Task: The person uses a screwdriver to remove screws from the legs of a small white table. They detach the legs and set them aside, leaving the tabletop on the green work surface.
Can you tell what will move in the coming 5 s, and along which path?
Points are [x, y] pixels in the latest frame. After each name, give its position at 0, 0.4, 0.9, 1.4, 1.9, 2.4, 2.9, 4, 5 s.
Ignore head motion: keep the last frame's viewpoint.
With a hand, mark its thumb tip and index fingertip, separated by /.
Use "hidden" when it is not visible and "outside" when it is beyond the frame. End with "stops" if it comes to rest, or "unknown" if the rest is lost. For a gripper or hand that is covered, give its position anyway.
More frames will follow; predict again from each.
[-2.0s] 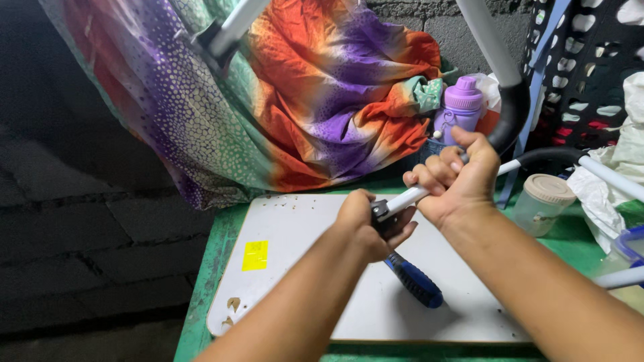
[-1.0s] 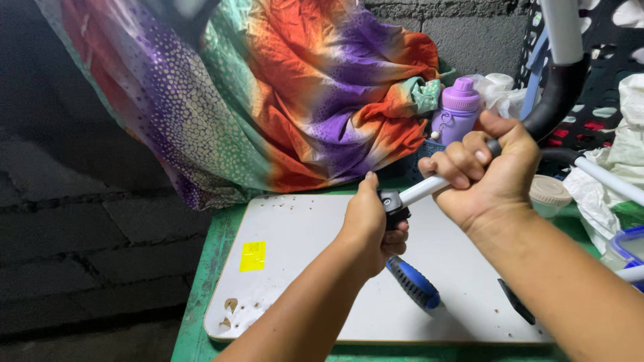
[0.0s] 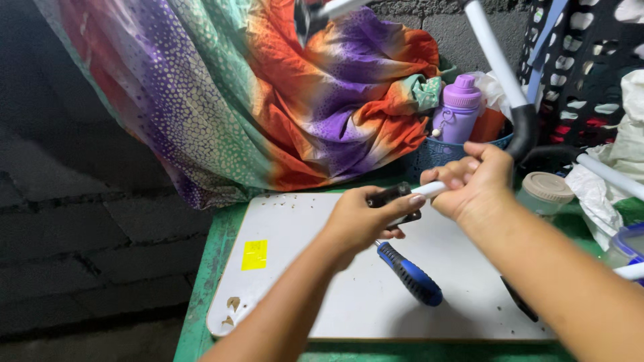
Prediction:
U-shaped white table leg with black corners: [493, 55] [492, 47] [475, 166] [596, 125] [598, 101] [581, 91] [586, 102] [569, 73] [518, 42]
left hand: [419, 201]/[409, 209] [395, 191]/[411, 218] [406, 210]/[408, 211] [404, 199]/[410, 202] [394, 213]/[402, 218] [398, 226]/[392, 209] [386, 237]/[394, 214] [385, 246]/[400, 224] [413, 234]/[390, 213]
right hand: [467, 144]/[482, 171] [473, 148]/[482, 180] [477, 146]/[481, 174] [477, 157]/[481, 181] [469, 174]/[471, 196] [463, 176]/[465, 199] [457, 176]/[467, 195] [449, 171]/[466, 191] [457, 151]/[473, 176]

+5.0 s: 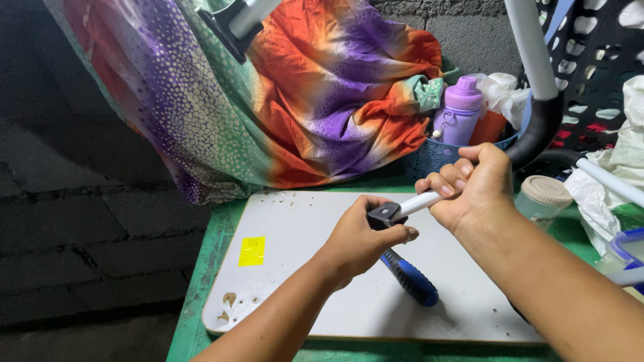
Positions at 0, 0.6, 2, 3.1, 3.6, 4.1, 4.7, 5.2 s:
U-shaped white table leg with black corners: [528, 40] [441, 77] [489, 59] [444, 145] [414, 174] [407, 189] stops
left hand: [416, 233]/[393, 212] [398, 222]/[408, 224] [331, 182]/[340, 204] [319, 158]/[289, 153] [293, 164]/[301, 153] [305, 154]/[310, 149] [313, 147]/[316, 146] [320, 175]/[313, 173]
right hand: [462, 150]/[479, 176] [446, 147]/[464, 164] [497, 127]/[509, 162] [491, 173]/[510, 197] [483, 191]/[483, 203] [479, 211]/[461, 225] [477, 219]/[473, 231] [469, 222]/[474, 235]

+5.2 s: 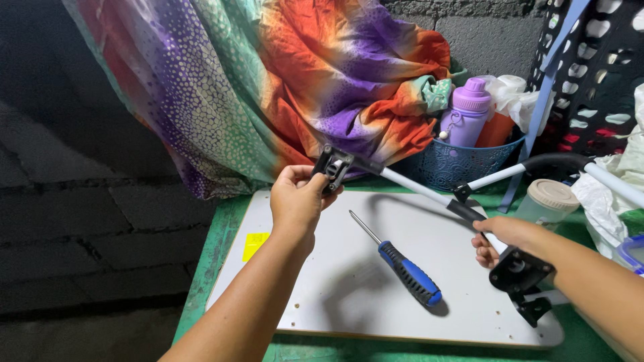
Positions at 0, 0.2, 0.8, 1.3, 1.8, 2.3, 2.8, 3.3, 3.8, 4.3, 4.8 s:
U-shaped white table leg with black corners: [415, 187] [410, 191] [412, 179] [397, 147] [372, 112] [369, 121] [385, 145] [359, 122] [380, 80] [396, 84] [396, 64]
left hand: [325, 173]/[318, 172] [326, 176]/[319, 175] [341, 184]/[334, 179] [319, 202]/[322, 230] [283, 215]/[307, 227] [282, 212]/[311, 236] [316, 227]/[312, 251] [335, 225]/[347, 247] [354, 213]/[367, 238] [357, 210]/[372, 238] [355, 210]/[364, 240]
right hand: [474, 226]/[478, 239] [472, 226]/[479, 239] [473, 224]/[480, 245] [467, 178]/[473, 179] [449, 134]/[462, 125] [445, 144]/[456, 135] [444, 185]/[469, 158] [395, 228]/[388, 220] [372, 234]/[363, 232] stops

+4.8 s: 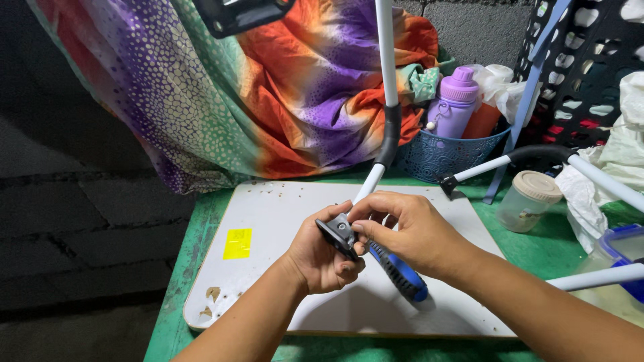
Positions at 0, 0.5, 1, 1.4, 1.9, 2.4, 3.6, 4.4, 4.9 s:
U-shaped white table leg with black corners: [386, 50] [404, 56] [396, 53] [366, 110] [350, 89] [349, 86] [386, 81] [437, 77] [395, 72]
left hand: [344, 203]/[353, 233] [345, 206]/[351, 240] [346, 205]/[357, 241] [325, 175]/[364, 212] [326, 162]/[354, 190] [341, 177]/[367, 200] [373, 191]/[377, 205] [398, 229]/[373, 202] [306, 195]/[301, 218]
right hand: [360, 229]/[354, 224] [357, 231]/[350, 230] [380, 193]/[373, 198] [380, 157]/[380, 164] [352, 205]/[346, 191] [354, 215]/[351, 202] [358, 224]/[371, 217] [439, 179]/[438, 184] [437, 147]/[437, 147]

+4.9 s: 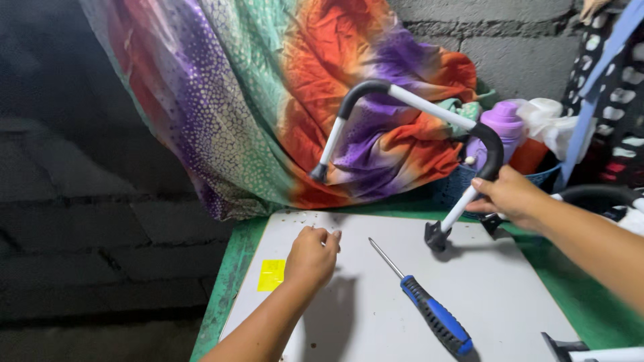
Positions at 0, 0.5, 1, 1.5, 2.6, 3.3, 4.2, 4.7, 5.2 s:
U-shaped white table leg with black corners: [431, 108] [395, 114] [393, 119] stops
U-shaped white table leg with black corners: [637, 204] [637, 204] [637, 204] [637, 204] [637, 204] outside [527, 107] [505, 90] [452, 96]
left hand: [337, 229]/[331, 252] [332, 233]/[329, 255] [345, 230]/[341, 246] [355, 215]/[347, 246] [487, 230]/[492, 253] outside/[631, 357] [449, 193]/[472, 215] [393, 179]/[462, 190] [365, 173]/[395, 181]
right hand: [476, 181]/[476, 181] [444, 165]/[449, 163] [440, 186]/[456, 167] [445, 196]/[448, 208] [505, 216]/[489, 212] outside outside outside [631, 211]/[612, 217]

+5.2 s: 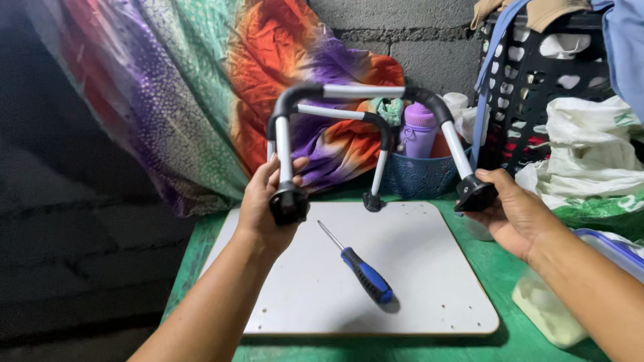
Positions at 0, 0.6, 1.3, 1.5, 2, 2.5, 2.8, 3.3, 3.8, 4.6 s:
U-shaped white table leg with black corners: [330, 113] [330, 113] [330, 113] [330, 113] [330, 113] [330, 113] [330, 113] [312, 125] [313, 147] [304, 95]
U-shaped white table leg with black corners: [363, 92] [312, 98] [355, 141] [338, 129] [325, 131] [321, 145] [324, 154] [318, 143] [317, 169] [318, 108]
left hand: [275, 155]/[303, 161] [271, 201]/[285, 208] [268, 204]/[266, 197] [262, 187]/[260, 183] [259, 182]/[255, 176] [259, 182]/[257, 177] [263, 179]/[260, 177] [258, 175]/[255, 180] [258, 181]/[252, 185] [249, 145]/[249, 148]
right hand: [484, 173]/[477, 180] [429, 184]/[424, 168] [395, 216]/[399, 213] [381, 202]/[383, 202] [361, 190]/[362, 186] [353, 191]/[356, 187] [354, 192]/[359, 189] [348, 188]/[355, 190] [349, 199]/[358, 202] [363, 130]/[364, 149]

